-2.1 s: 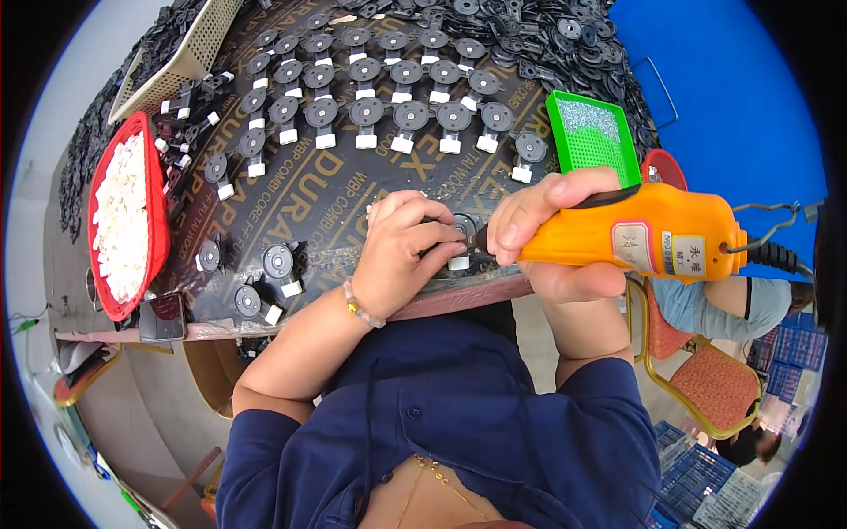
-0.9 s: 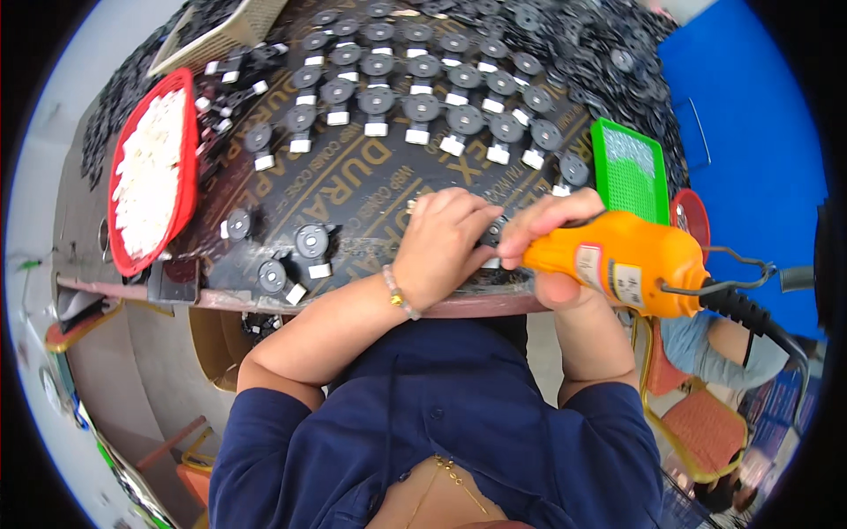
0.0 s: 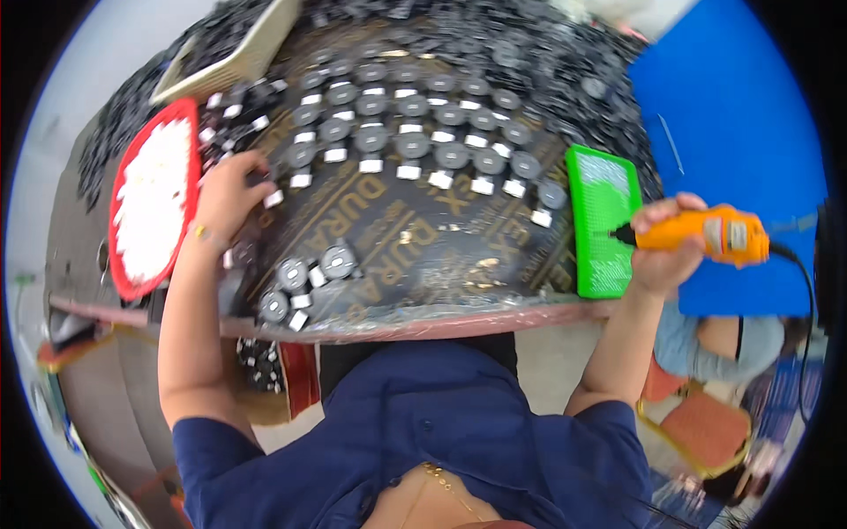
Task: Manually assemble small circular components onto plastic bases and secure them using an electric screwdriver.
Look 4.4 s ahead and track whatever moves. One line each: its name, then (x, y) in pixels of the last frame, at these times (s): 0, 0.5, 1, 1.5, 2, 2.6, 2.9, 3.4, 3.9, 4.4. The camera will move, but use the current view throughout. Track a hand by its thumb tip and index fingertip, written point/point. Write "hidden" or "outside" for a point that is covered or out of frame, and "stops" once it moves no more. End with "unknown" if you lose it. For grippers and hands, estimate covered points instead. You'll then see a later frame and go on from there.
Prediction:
orange electric screwdriver: (695, 234) (690, 174) (707, 192) (604, 234) (593, 225) (694, 178) (692, 178) (709, 202) (625, 226) (597, 213)
black disc assembly with white tab: (261, 173) (466, 260) (468, 256) (478, 260) (480, 261) (475, 262) (473, 263) (476, 263) stops
left hand: (269, 191)/(264, 171) (460, 281)/(474, 243) (469, 279)/(472, 236) (476, 279)/(480, 241) (477, 281)/(480, 242) (476, 284)/(481, 244) (475, 284)/(480, 244) (482, 284)/(482, 235) (473, 264)/(475, 249) (481, 280)/(476, 238)
right hand: (703, 246)/(681, 194) (679, 161)/(674, 158) (700, 181)/(689, 166) (584, 285)/(544, 199) (556, 271)/(526, 208) (683, 164)/(678, 160) (680, 165)/(675, 161) (709, 195)/(693, 171) (633, 274)/(557, 188) (589, 252)/(538, 190)

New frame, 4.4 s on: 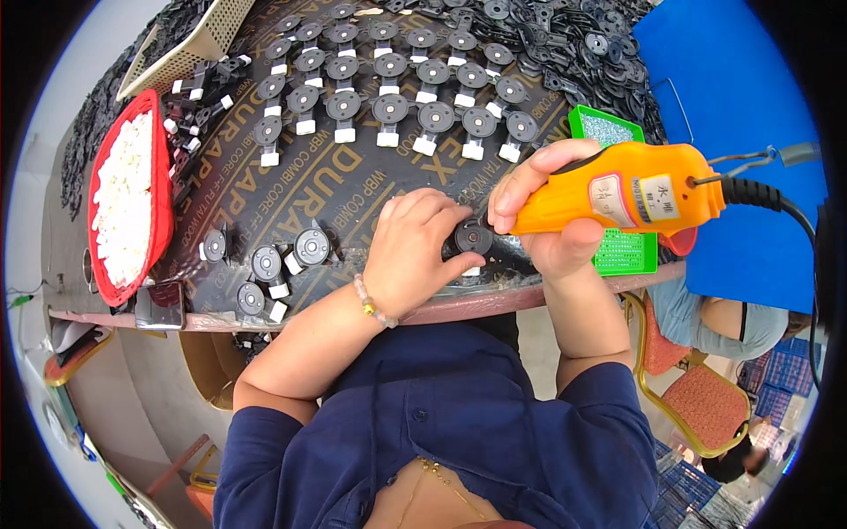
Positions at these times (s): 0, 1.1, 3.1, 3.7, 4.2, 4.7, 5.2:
orange electric screwdriver: (611, 192) (704, 142) (623, 231) (710, 214) (705, 143) (709, 150) (670, 215)
black disc assembly with white tab: (472, 238) (473, 237) (460, 240) (331, 238) stops
black disc assembly with white tab: (267, 131) (267, 131) (267, 131) (265, 137) (449, 245) (459, 232) (467, 237)
left hand: (474, 258)/(466, 211) (473, 261)/(467, 217) (451, 259)/(455, 220) (270, 151)/(265, 135) (438, 270)/(458, 226) (461, 258)/(465, 210) (469, 260)/(470, 216)
right hand: (602, 243)/(537, 159) (693, 127)/(685, 123) (619, 288)/(561, 194) (717, 237)/(687, 161) (695, 128)/(687, 124) (697, 133)/(690, 129) (663, 260)/(611, 159)

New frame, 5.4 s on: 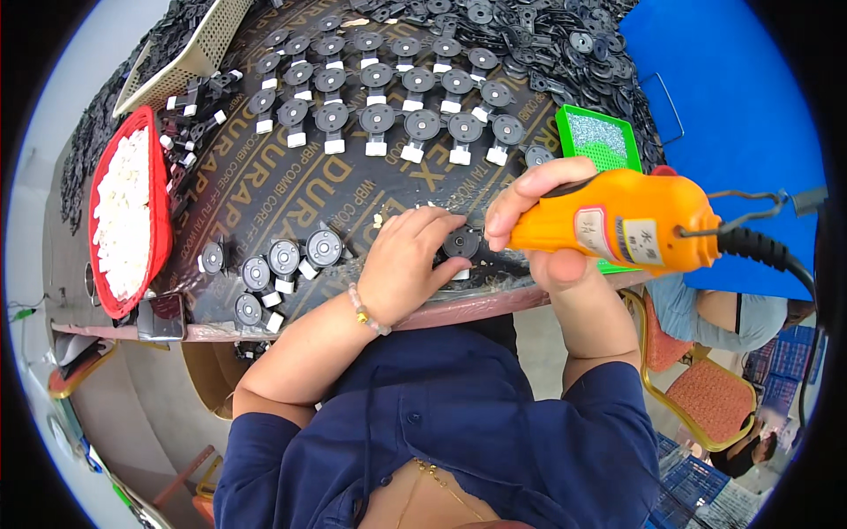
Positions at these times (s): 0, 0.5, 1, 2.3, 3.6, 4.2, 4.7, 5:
orange electric screwdriver: (609, 222) (584, 211) (696, 121) (585, 198) (697, 132) (631, 247) (601, 244) (580, 264)
right hand: (572, 280)/(522, 177) (535, 262)/(500, 187) (680, 106)/(673, 102) (552, 252)/(497, 170) (681, 117)/(675, 113) (618, 308)/(557, 194) (581, 305)/(527, 206) (530, 309)/(503, 225)

